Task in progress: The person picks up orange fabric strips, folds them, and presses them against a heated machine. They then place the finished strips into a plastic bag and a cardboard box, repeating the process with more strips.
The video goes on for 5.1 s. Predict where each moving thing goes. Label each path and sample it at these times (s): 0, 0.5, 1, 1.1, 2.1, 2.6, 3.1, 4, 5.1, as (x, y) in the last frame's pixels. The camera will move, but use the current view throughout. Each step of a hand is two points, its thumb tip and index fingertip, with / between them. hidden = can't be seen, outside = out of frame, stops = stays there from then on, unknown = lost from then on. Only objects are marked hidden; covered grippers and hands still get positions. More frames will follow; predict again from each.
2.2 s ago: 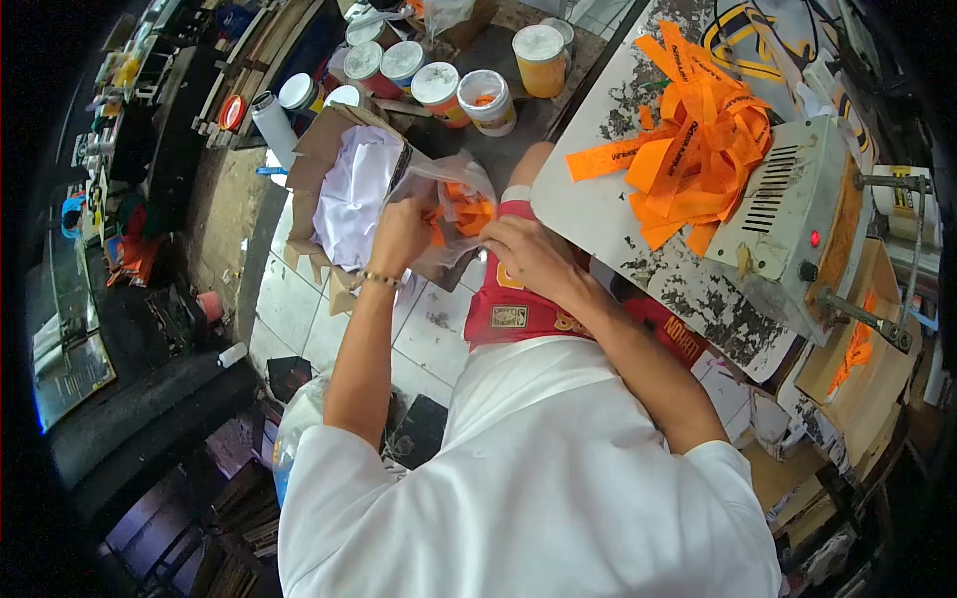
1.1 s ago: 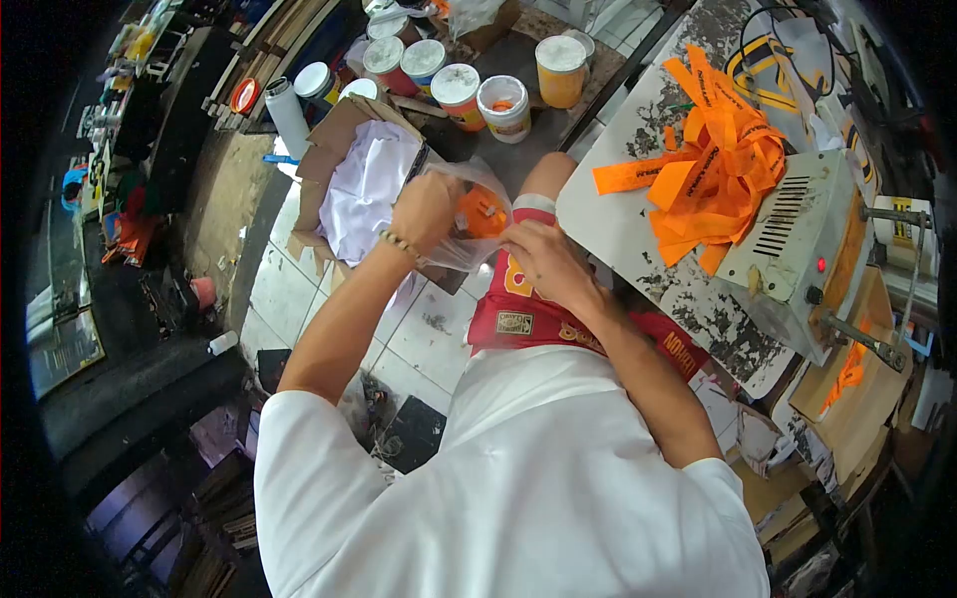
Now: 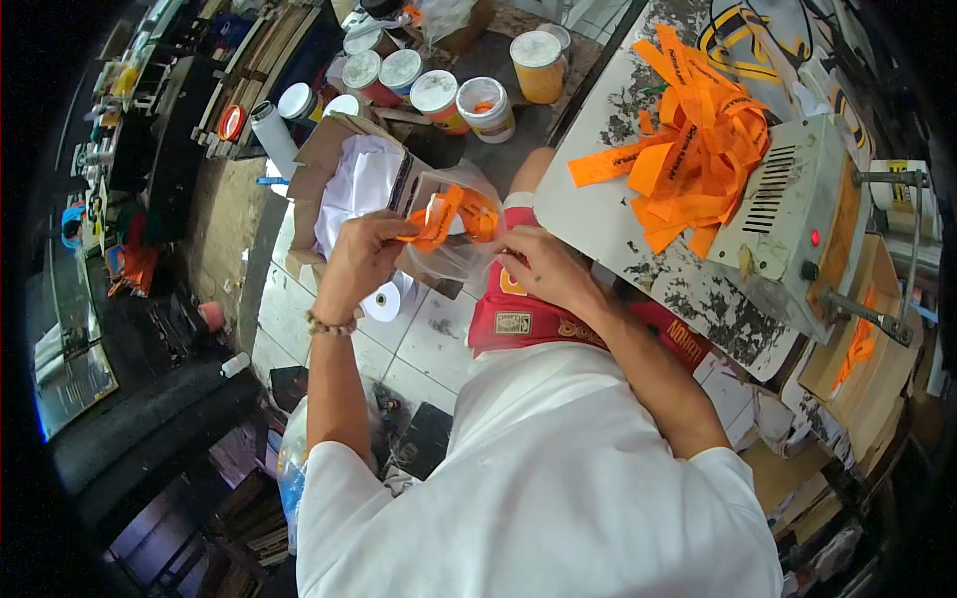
orange printed fabric strip: hidden hidden hidden hidden hidden (419, 256) (423, 241) (655, 361) (743, 391)
left hand: (400, 242)/(417, 224) (437, 224)/(457, 200) (405, 242)/(417, 213) (403, 235)/(408, 216) (459, 202)/(454, 199) (388, 262)/(387, 258) (400, 248)/(397, 239) (636, 347)/(636, 324) (744, 333)/(748, 294)
right hand: (503, 254)/(496, 245) (518, 266)/(509, 253) (527, 271)/(523, 263) (524, 271)/(521, 264) (557, 291)/(558, 284) (596, 303)/(594, 298) (611, 335)/(605, 326) (662, 373)/(675, 345) (743, 406)/(767, 395)

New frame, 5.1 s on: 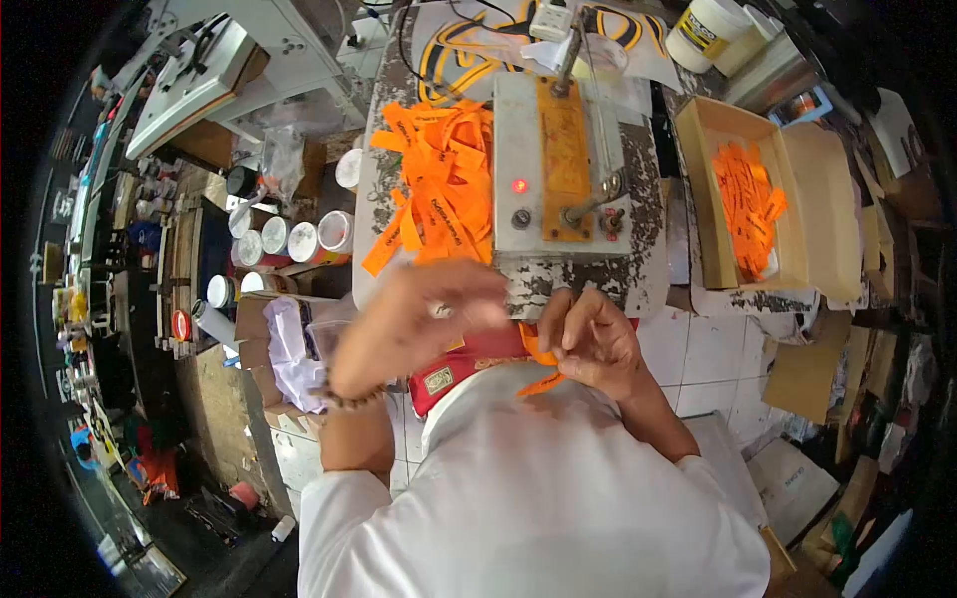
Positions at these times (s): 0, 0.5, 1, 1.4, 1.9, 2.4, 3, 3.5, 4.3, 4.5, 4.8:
orange printed fabric strip: (538, 351) (505, 337) (497, 335) (509, 333) (529, 340) (521, 345) (535, 322) (584, 66) (579, 55) stops
left hand: (490, 309)/(494, 274) (470, 336)/(469, 324) (482, 345)/(475, 328) (456, 325)/(448, 329) (493, 338)/(482, 313) (520, 354)/(524, 327) (569, 323)/(581, 286) (586, 61)/(580, 40) (570, 45)/(563, 32) stops
right hand: (558, 362)/(566, 341) (560, 350)/(564, 338) (564, 336)/(562, 322) (569, 324)/(569, 319) (552, 340)/(551, 318) (555, 337)/(552, 318) (639, 331)/(656, 317) (637, 65)/(638, 58) (624, 47)/(612, 48) (621, 42)/(608, 45) (617, 40)/(604, 43)

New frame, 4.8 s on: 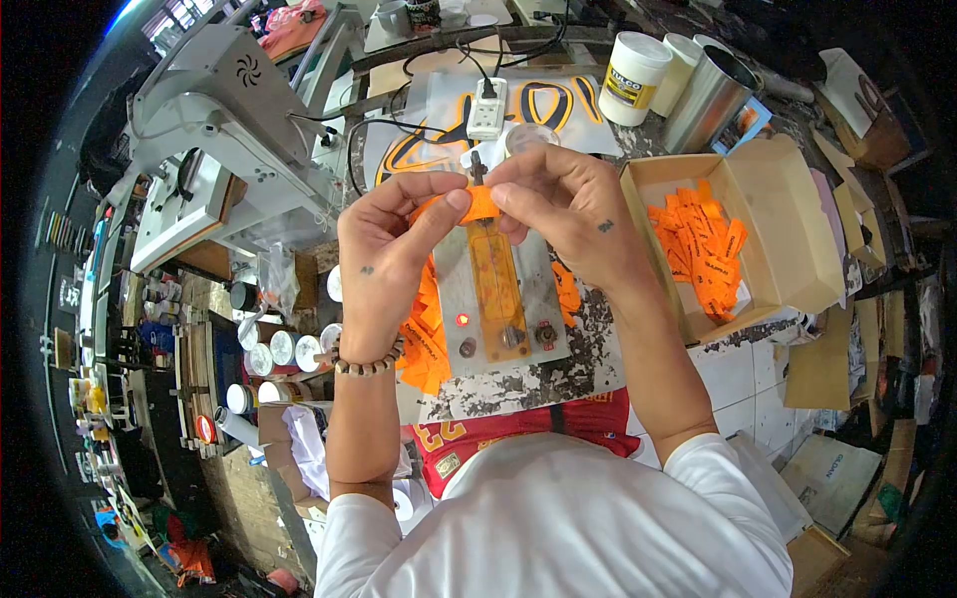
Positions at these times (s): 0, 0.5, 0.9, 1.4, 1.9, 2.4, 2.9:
orange printed fabric strip: (471, 203) (472, 205) (468, 206) (389, 379) (503, 436) (596, 464) (533, 290)
small orange fabric offcut: hidden hidden (492, 201) (600, 275) hidden hidden hidden
left hand: (461, 195)/(458, 180) (461, 195)/(459, 182) (461, 199)/(459, 184) (398, 379)/(369, 360) (537, 564)/(542, 544) (537, 481)/(535, 461) (492, 295)/(475, 264)
right hand: (501, 184)/(494, 186) (503, 185)/(492, 187) (507, 187)/(497, 187) (609, 271)/(607, 260) (608, 543)/(606, 505) (629, 467)/(634, 445) (575, 318)/(566, 246)

